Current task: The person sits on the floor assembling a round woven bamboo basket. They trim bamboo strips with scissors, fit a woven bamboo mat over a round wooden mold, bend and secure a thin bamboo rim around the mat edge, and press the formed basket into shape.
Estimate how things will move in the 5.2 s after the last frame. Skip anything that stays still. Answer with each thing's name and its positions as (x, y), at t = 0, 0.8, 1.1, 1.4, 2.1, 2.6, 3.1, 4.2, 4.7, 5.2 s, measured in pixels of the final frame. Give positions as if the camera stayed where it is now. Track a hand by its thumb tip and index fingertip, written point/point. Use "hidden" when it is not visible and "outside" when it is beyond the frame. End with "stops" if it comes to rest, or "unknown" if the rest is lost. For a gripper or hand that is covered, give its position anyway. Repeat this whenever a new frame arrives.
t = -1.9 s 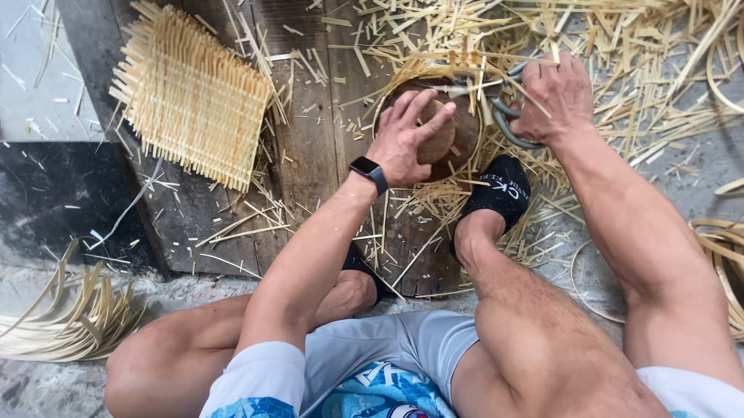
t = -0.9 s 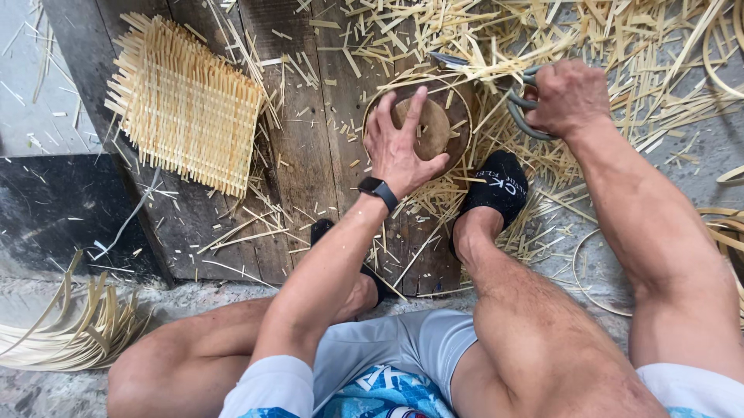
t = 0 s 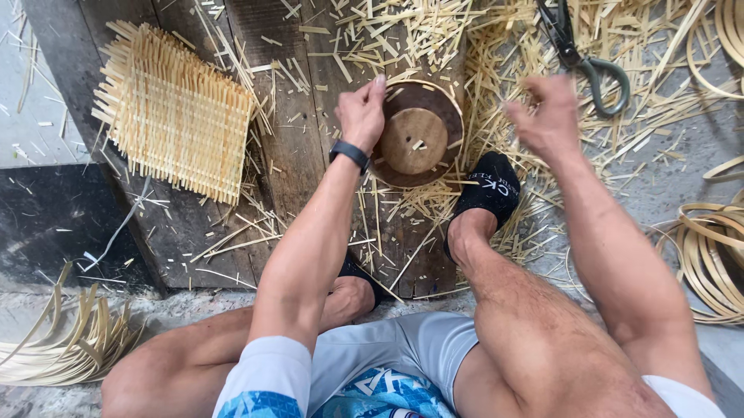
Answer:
round wooden mold: (415, 134) (422, 131) (423, 129) (419, 124) (509, 110) (526, 106) (523, 113) (379, 125) stops
round woven bamboo basket: (415, 134) (421, 132) (423, 130) (420, 126) (391, 109) (395, 57) outside outside stops
left hand: (387, 73)/(382, 76) (379, 142)/(376, 134) (379, 144)/(378, 142) (398, 162)/(396, 154) (338, 93)/(336, 90) (393, 124)/(406, 106) outside (27, 227)/outside outside outside
right hand: (513, 104)/(535, 88) (465, 144)/(464, 143) (468, 142)/(470, 139) (458, 148)/(466, 147) (534, 130)/(509, 100) (555, 126)/(527, 101) (553, 131)/(530, 115) outside unknown

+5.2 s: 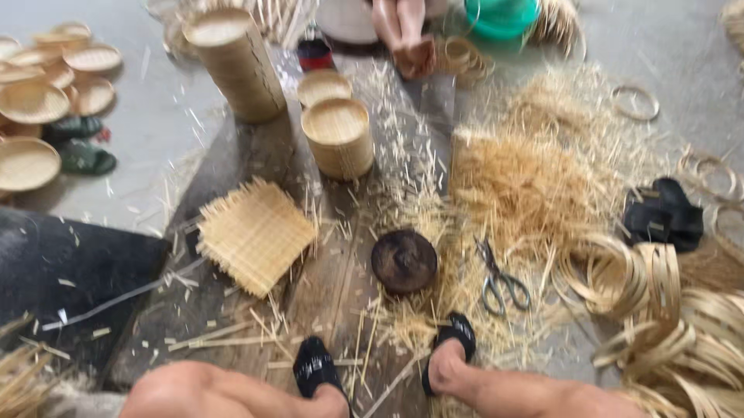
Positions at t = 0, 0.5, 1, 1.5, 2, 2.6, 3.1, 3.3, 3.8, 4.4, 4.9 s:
woven bamboo mat: (256, 237) (256, 237) (256, 225) (372, 220) (403, 263) (403, 270) (402, 270) (403, 271) (400, 280) (409, 271) (409, 271)
thin bamboo rim hoop: hidden hidden hidden hidden hidden hidden hidden hidden outside outside (620, 311)
left hand: outside (352, 224)/(350, 186) (291, 269)/(277, 255) (372, 272)/(384, 250) (373, 267)/(362, 269) (368, 280)/(361, 281) (389, 315)/(383, 323) (386, 318)/(378, 324) (360, 331)/(361, 333) (375, 357)/(372, 362) (521, 337)/(525, 311)
right hand: (638, 403)/(628, 364) (613, 300)/(611, 274) (427, 290)/(427, 289) (463, 262)/(439, 268) (430, 284)/(431, 285) (430, 289)/(433, 287) (428, 290)/(432, 289) (426, 290)/(431, 290) (415, 294)/(424, 289) outside (550, 316)/(546, 315)

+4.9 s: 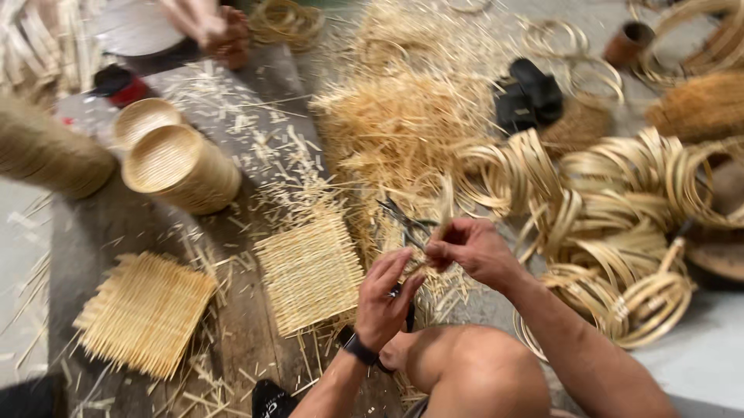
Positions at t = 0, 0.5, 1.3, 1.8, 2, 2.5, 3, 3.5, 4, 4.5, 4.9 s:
thin bamboo rim hoop: (442, 232) (315, 347) (297, 290) (286, 299) (284, 282) (275, 274) (265, 238) (286, 249) (302, 265) stops
left hand: (417, 280)/(408, 254) (310, 266)/(329, 267) (262, 240)/(295, 239) (269, 240)/(272, 260) (252, 235)/(260, 255) (256, 223)/(265, 242) (238, 234)/(249, 248) (264, 260)/(262, 259) (285, 282)/(279, 280) stops
right hand: (429, 248)/(431, 246) (327, 264)/(323, 248) (337, 212)/(340, 207) (345, 219)/(336, 237) (346, 207)/(340, 229) (348, 201)/(346, 226) (342, 189)/(333, 207) (346, 237)/(346, 230) (349, 257)/(350, 247) stops

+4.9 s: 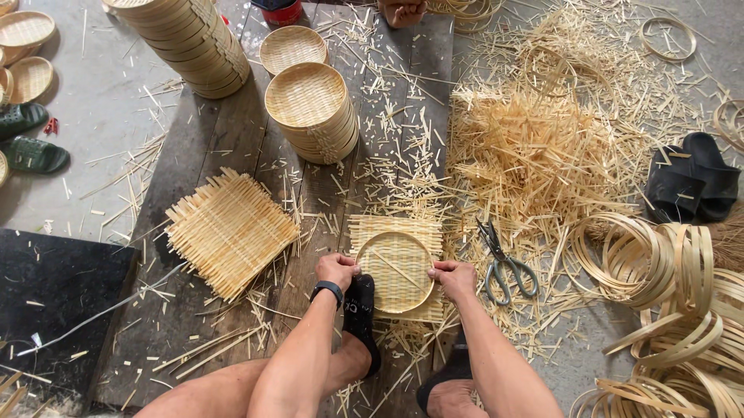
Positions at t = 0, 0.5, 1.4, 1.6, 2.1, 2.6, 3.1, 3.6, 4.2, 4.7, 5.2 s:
large metal scissors: (502, 264) (502, 264) (502, 264) (502, 264) (502, 264) (502, 264) (502, 264) (493, 268) (480, 322) (464, 293) (451, 276)
round wooden mold: hidden hidden hidden hidden hidden hidden (400, 253) (396, 273) (404, 266) (406, 273) (404, 275)
woven bamboo mat: (395, 269) (394, 267) (406, 267) (404, 269) (400, 272) (395, 280) (417, 273) (404, 266) (408, 264) (409, 271) (407, 271)
left hand: (359, 267)/(353, 263) (358, 267)/(352, 265) (395, 244)/(396, 239) (395, 248)/(396, 243) (395, 240)/(395, 242) (399, 247)/(392, 245) (406, 282)/(406, 274) (420, 283)/(392, 245) (420, 279)/(408, 240) (426, 289)/(404, 250) (417, 298)/(406, 253)
right hand: (428, 271)/(434, 262) (431, 266)/(432, 264) (371, 319)/(379, 274) (379, 308)/(378, 277) (399, 254)/(407, 247) (409, 240)/(410, 251) (530, 279)/(533, 290) (492, 299)/(506, 288) (472, 333)/(484, 328) (472, 304)/(484, 310) (459, 291)/(477, 281)

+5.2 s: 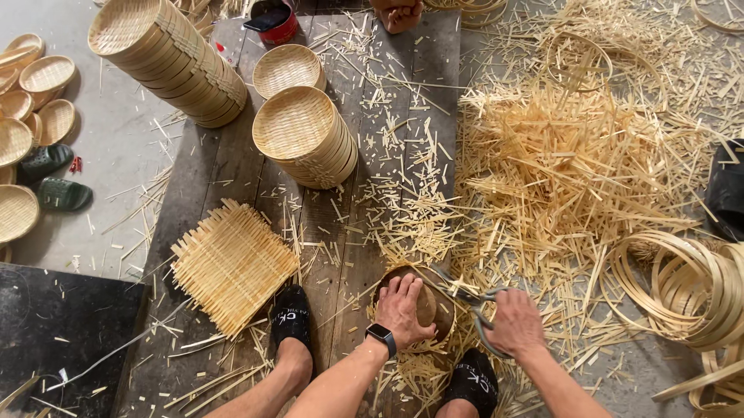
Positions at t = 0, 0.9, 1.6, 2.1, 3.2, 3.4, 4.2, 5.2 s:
left hand: (431, 329)/(417, 279) (432, 336)/(429, 285) (432, 324)/(412, 279) (412, 343)/(430, 299) (435, 332)/(400, 280) (427, 331)/(407, 280) (424, 335)/(421, 282) (405, 344)/(435, 301)
right hand: (481, 316)/(502, 305) (488, 309)/(496, 304) (475, 319)/(495, 304) (484, 310)/(493, 300) (476, 315)/(497, 300) (472, 315)/(498, 304) (492, 304)/(499, 303) (483, 309)/(496, 305)

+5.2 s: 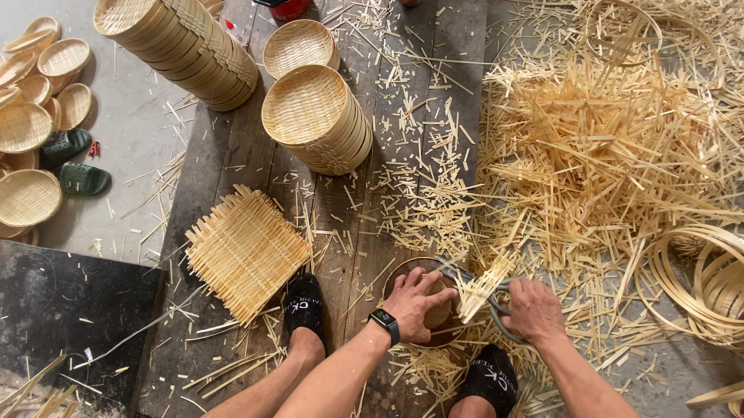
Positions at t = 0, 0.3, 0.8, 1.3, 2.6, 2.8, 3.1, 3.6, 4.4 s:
large metal scissors: (488, 295) (534, 300) (559, 272) (540, 283) stops
round wooden mold: (427, 302) (425, 301) (426, 301) (435, 311) (433, 291) (435, 291) (429, 288) (456, 307) (554, 327)
woven bamboo mat: hidden hidden hidden hidden hidden hidden hidden (442, 286) (412, 281)
thin bamboo rim hoop: (427, 302) (425, 302) (424, 303) (435, 311) (434, 293) (436, 292) (427, 287) (441, 283) (412, 281)
left hand: (421, 337)/(453, 293) (442, 328)/(442, 272) (441, 301)/(430, 260) (444, 263)/(440, 263) (404, 311)/(408, 312) (417, 317)/(419, 318) (402, 312)/(394, 293) (433, 285)/(436, 276) (366, 293)/(354, 273)
right hand: (504, 301)/(518, 298) (517, 295)/(536, 316) (549, 267)/(559, 286) (493, 312)/(502, 301) (470, 321)/(464, 320) (465, 319)/(462, 320) (465, 312)/(484, 301) (448, 325)/(459, 300) (530, 339)/(582, 311)

